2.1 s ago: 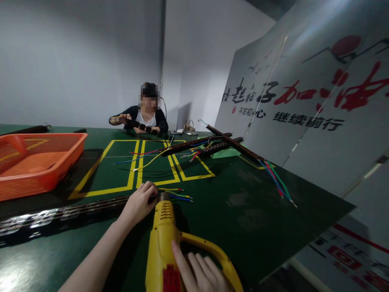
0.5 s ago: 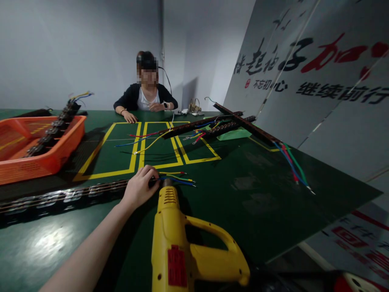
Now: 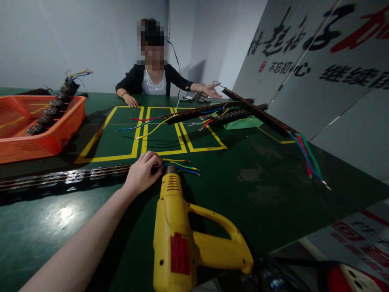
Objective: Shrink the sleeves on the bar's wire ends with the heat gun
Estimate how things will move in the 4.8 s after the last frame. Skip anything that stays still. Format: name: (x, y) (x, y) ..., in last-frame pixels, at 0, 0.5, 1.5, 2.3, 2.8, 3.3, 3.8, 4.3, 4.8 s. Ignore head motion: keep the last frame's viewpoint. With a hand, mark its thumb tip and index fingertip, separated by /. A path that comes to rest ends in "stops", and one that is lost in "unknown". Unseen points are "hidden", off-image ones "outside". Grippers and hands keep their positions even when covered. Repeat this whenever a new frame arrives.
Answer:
yellow heat gun: (176, 230) (176, 230) (181, 228) (184, 225) (166, 227) (171, 227) (205, 234) (188, 237) (150, 236)
long black bar with colored wires: (76, 178) (72, 178) (66, 180) (68, 179) (67, 181) (67, 181) (66, 182) (68, 180) (69, 181)
left hand: (161, 167)/(160, 166) (161, 167)/(161, 166) (161, 166)/(166, 164) (162, 166)/(164, 164) (161, 166)/(164, 163) (161, 166)/(164, 163) (158, 167)/(157, 157) stops

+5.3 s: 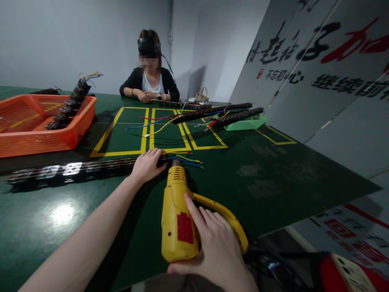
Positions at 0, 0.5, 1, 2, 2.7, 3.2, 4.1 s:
yellow heat gun: (181, 213) (203, 214) (191, 216) (182, 215) (210, 215) (197, 215) (176, 210)
right hand: (167, 278)/(188, 193) (191, 264)/(212, 196) (171, 261)/(202, 197) (166, 277)/(187, 195) (199, 257)/(223, 198) (178, 256)/(211, 196) (159, 274)/(184, 192)

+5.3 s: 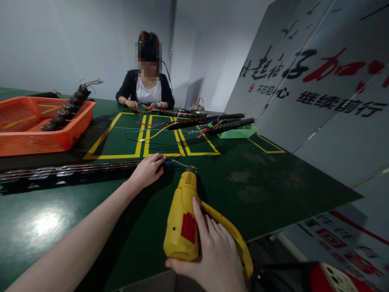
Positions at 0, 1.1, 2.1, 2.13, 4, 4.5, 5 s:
yellow heat gun: (187, 215) (172, 213) (187, 216) (185, 216) (188, 214) (161, 208) (168, 211)
long black bar with colored wires: (81, 173) (80, 173) (88, 170) (89, 169) (94, 169) stops
right hand: (169, 263)/(198, 197) (155, 277)/(179, 195) (170, 263)/(199, 198) (168, 264)/(197, 198) (168, 264)/(197, 198) (135, 267)/(169, 192) (150, 272)/(175, 195)

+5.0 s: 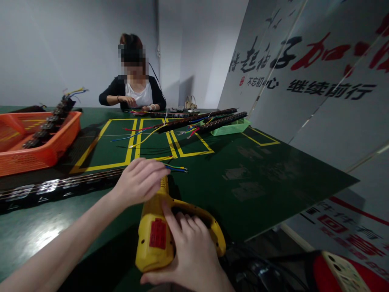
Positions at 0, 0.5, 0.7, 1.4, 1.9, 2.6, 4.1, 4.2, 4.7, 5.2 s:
yellow heat gun: (157, 221) (180, 220) (177, 220) (161, 225) (151, 223) (139, 227) (162, 220) (157, 219) (142, 222) (146, 223)
long black bar with colored wires: (73, 185) (63, 187) stops
right hand: (138, 290)/(165, 202) (166, 280)/(189, 202) (162, 276)/(186, 201) (139, 291)/(171, 206) outside/(161, 205) outside/(150, 206) (142, 276)/(173, 201) (135, 279)/(167, 200) (115, 290)/(155, 201) outside/(157, 203)

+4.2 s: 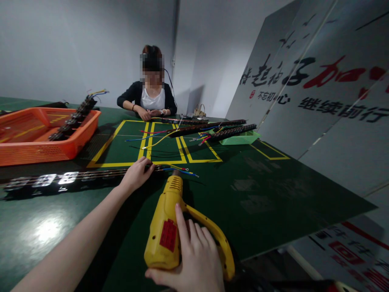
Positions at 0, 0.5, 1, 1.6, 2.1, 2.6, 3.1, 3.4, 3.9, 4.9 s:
yellow heat gun: (168, 221) (155, 222) (159, 223) (186, 225) (182, 222) (155, 219) (158, 221) (178, 222) (187, 220) (152, 218)
right hand: (145, 279)/(180, 203) (128, 286)/(168, 203) outside/(169, 205) (170, 284)/(195, 208) (163, 275)/(192, 206) (127, 282)/(168, 202) (131, 288)/(169, 204) (158, 284)/(187, 205) (171, 269)/(200, 206) (126, 286)/(165, 203)

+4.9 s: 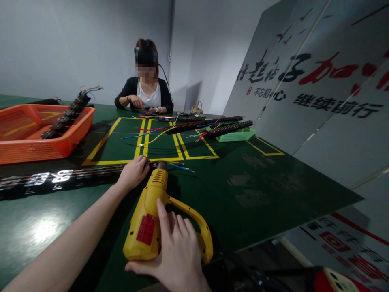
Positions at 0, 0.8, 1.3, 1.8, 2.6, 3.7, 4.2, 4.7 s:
yellow heat gun: (149, 213) (183, 211) (176, 212) (151, 213) (173, 213) (153, 215) (157, 214) (179, 212)
right hand: (123, 278)/(161, 198) (168, 254)/(196, 198) (154, 254)/(189, 199) (126, 267)/(164, 197) (156, 270)/(182, 199) (124, 272)/(165, 198) (133, 273)/(166, 198) (163, 263)/(189, 197)

